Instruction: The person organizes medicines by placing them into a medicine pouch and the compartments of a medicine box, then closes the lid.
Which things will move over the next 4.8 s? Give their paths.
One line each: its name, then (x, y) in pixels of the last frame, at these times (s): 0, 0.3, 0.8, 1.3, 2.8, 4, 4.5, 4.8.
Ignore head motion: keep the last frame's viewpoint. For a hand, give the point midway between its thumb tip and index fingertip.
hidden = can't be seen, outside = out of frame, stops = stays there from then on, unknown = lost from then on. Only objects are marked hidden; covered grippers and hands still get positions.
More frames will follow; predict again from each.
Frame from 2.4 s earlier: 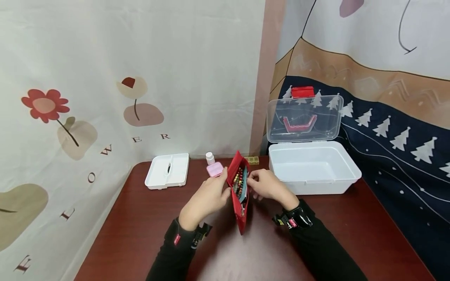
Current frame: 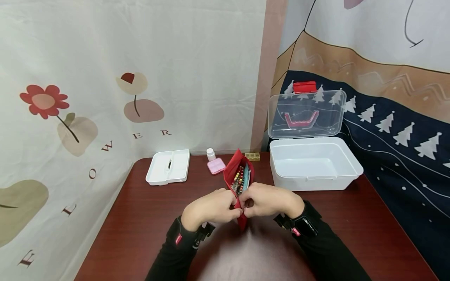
red zippered pouch: (239, 186) (239, 187) (238, 186) (239, 187) (246, 189) (230, 178) (237, 170) (241, 175)
left hand: (235, 217) (234, 217) (233, 217) (233, 217) (233, 220) (196, 186) (201, 163) (206, 163)
right hand: (247, 214) (247, 209) (248, 206) (253, 190) (257, 154) (263, 161) (269, 165) (270, 177)

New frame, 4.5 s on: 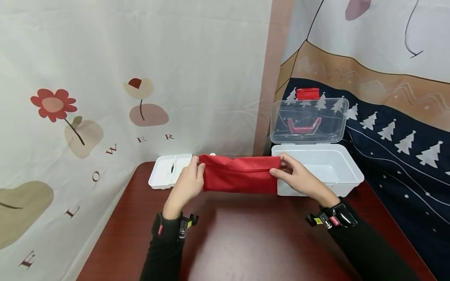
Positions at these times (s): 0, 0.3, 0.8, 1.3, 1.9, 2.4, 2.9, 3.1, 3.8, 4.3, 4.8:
red zippered pouch: (240, 174) (246, 180) (275, 166) (309, 156) (314, 165) (313, 168) (310, 171) (309, 171) (304, 168) stops
left hand: (204, 167) (209, 167) (240, 169) (276, 158) (285, 169) (290, 174) (289, 175) (291, 173) (271, 180) (241, 185) (190, 184)
right hand: (272, 170) (273, 182) (305, 163) (344, 149) (344, 156) (340, 164) (332, 163) (325, 162) (298, 177) (257, 217) (228, 206)

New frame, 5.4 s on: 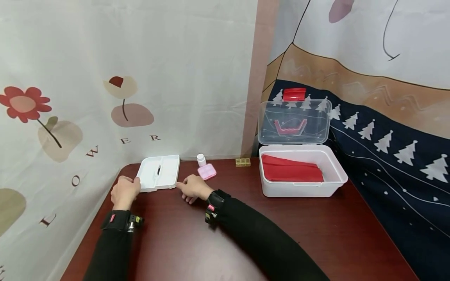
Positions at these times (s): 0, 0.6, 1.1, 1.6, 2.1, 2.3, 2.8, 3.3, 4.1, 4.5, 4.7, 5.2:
white compartment tray: (157, 173) (157, 173) (158, 173) (169, 170) (204, 183) (216, 193) (229, 210) stops
left hand: (132, 182) (132, 188) (133, 193) (142, 191) (177, 196) (190, 205) (203, 224) (203, 222) (199, 199) (206, 170) (205, 172) (205, 176)
right hand: (179, 189) (174, 185) (178, 186) (191, 184) (230, 200) (245, 210) (259, 229) (255, 211) stops

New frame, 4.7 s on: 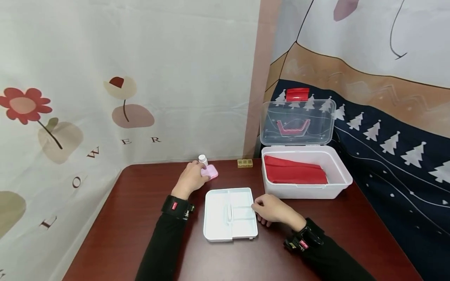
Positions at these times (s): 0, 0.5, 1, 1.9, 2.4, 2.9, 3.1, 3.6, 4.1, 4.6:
pink square pill case: (210, 173) (209, 173) (202, 172) (214, 204) (217, 213) (219, 215) (219, 217) stops
left hand: (207, 173) (207, 177) (200, 177) (212, 207) (213, 218) (213, 222) (213, 224) (212, 192) (203, 161) (204, 158)

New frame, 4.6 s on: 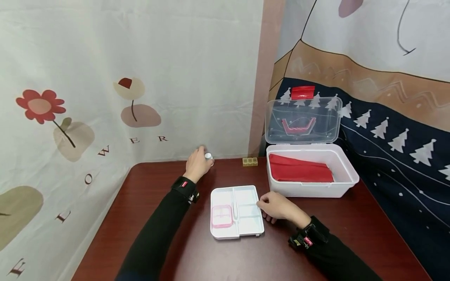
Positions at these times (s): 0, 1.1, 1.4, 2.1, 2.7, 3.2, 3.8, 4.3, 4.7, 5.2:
small white pill bottle: (209, 158) (218, 165) (229, 173) (246, 207) (248, 218) (250, 222) (250, 226) stops
left hand: (210, 156) (220, 164) (229, 174) (248, 209) (252, 223) (250, 227) (216, 188) (213, 192) (212, 198) (212, 200)
right hand: (262, 211) (263, 211) (262, 211) (262, 210) (262, 209) (263, 209) (262, 209) (261, 208) (251, 196) (244, 161)

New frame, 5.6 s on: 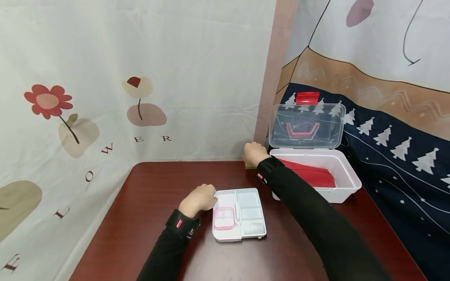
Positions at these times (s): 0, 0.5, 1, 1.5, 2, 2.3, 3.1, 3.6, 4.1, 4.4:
yellow rectangular pill box: (250, 166) (248, 166) (247, 164) (244, 166) (244, 184) (244, 195) stops
right hand: (248, 159) (251, 164) (251, 162) (248, 169) (251, 187) (249, 196) (248, 197) (261, 198) (262, 207) (261, 206)

